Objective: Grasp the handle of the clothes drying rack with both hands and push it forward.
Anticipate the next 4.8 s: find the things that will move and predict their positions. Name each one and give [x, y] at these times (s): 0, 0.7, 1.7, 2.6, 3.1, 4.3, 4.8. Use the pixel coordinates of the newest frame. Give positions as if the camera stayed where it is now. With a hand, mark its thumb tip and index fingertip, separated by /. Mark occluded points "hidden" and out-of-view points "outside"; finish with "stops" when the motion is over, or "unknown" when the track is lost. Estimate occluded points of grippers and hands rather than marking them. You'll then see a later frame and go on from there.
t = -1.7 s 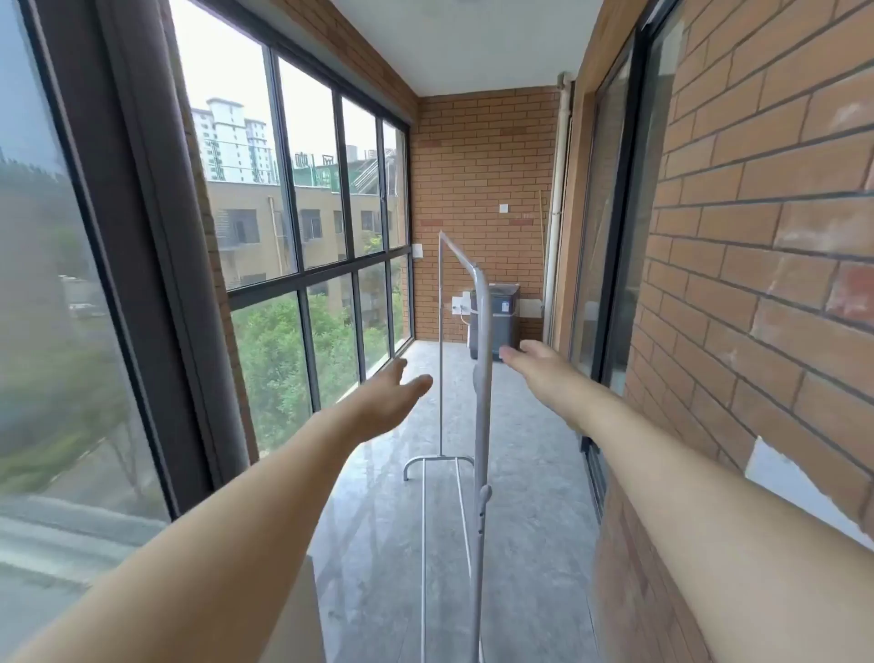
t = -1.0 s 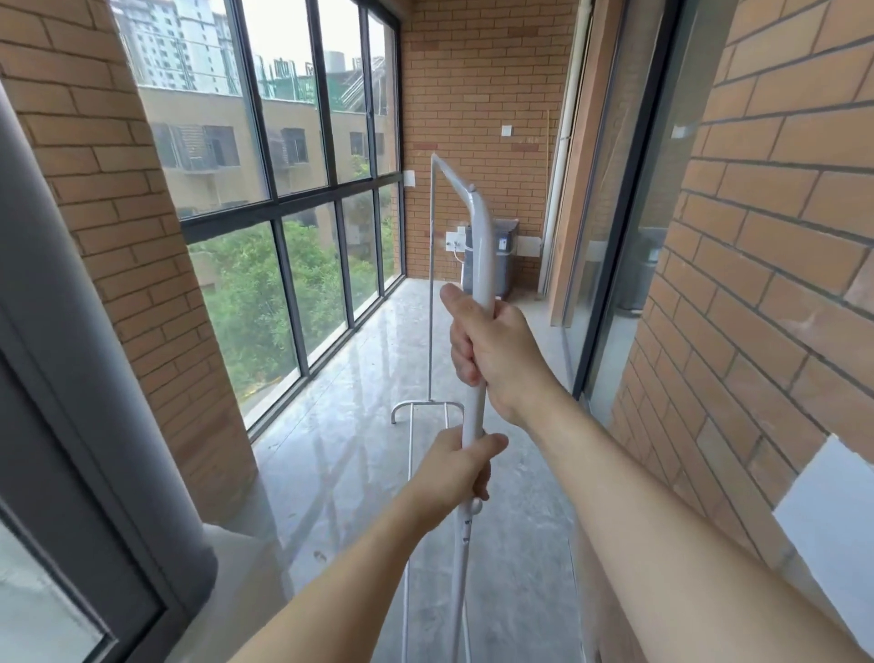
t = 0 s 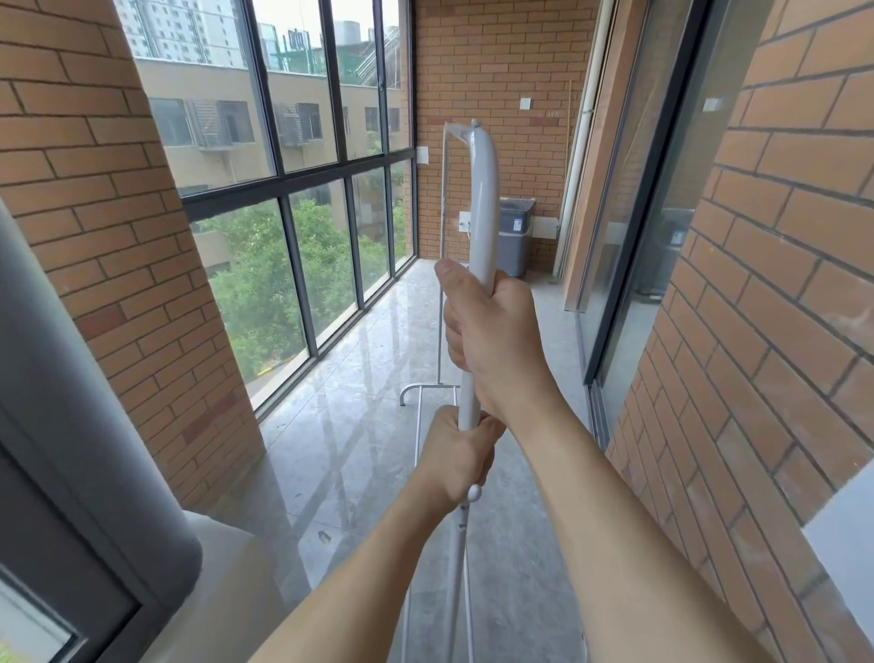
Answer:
white metal clothes drying rack: [468, 396] [437, 319] [433, 225] [413, 189] [419, 180] [422, 170] [417, 165]
left hand: [498, 425]/[475, 450] [470, 346]/[450, 368] [450, 260]/[438, 269] [427, 218]/[419, 222] [432, 207]/[424, 209] [433, 191]/[427, 202] [427, 186]/[423, 193]
right hand: [440, 266]/[471, 313] [415, 219]/[435, 254] [421, 170]/[430, 184] [406, 151]/[410, 162] [412, 146]/[417, 155] [415, 139]/[418, 148] [412, 136]/[414, 145]

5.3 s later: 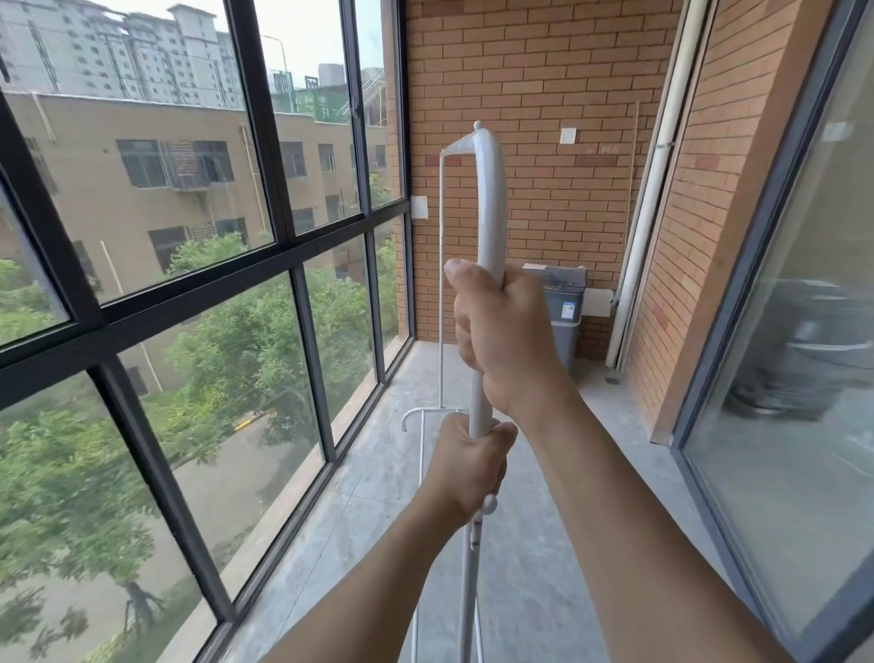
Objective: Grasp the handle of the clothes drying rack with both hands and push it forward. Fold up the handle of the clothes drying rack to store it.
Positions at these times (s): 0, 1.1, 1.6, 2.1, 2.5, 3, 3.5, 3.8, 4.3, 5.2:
white metal clothes drying rack: [481, 403] [446, 296] [455, 273] [456, 261] [441, 252] [431, 243] [431, 238] [422, 233] [407, 231] [396, 229]
left hand: [506, 435]/[490, 462] [463, 327]/[454, 345] [469, 301]/[460, 310] [471, 285]/[462, 295] [456, 272]/[446, 282] [445, 265]/[435, 270] [443, 259]/[434, 263] [434, 252]/[426, 260] [419, 250]/[411, 257] [407, 246]/[400, 255]
right hand: [449, 265]/[470, 304] [429, 215]/[437, 235] [441, 203]/[450, 225] [443, 200]/[451, 218] [429, 195]/[439, 210] [422, 192]/[429, 206] [420, 190]/[429, 200] [412, 187]/[418, 198] [398, 188]/[404, 199] [389, 191]/[393, 201]

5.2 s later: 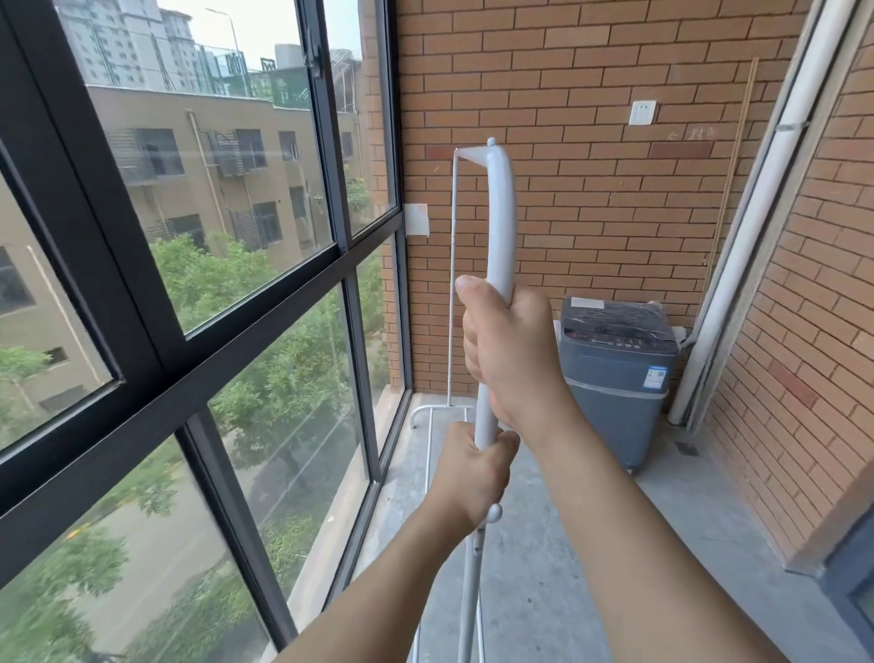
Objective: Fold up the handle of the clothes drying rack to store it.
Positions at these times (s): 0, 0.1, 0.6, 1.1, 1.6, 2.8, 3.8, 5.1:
white metal clothes drying rack: [485, 413] [469, 409] [406, 387] [396, 374] [343, 369] [324, 345] [326, 324] [332, 362]
left hand: [510, 445]/[488, 473] [495, 441]/[472, 469] [437, 420]/[419, 436] [428, 401]/[404, 413] [379, 398]/[346, 409] [355, 372]/[325, 377] [358, 346]/[334, 359] [349, 405]/[345, 410]
right hand: [461, 285]/[487, 333] [441, 283]/[468, 333] [379, 274]/[400, 312] [372, 274]/[385, 312] [321, 277]/[330, 306] [304, 266]/[311, 295] [306, 251]/[316, 273] [312, 261]/[313, 272]

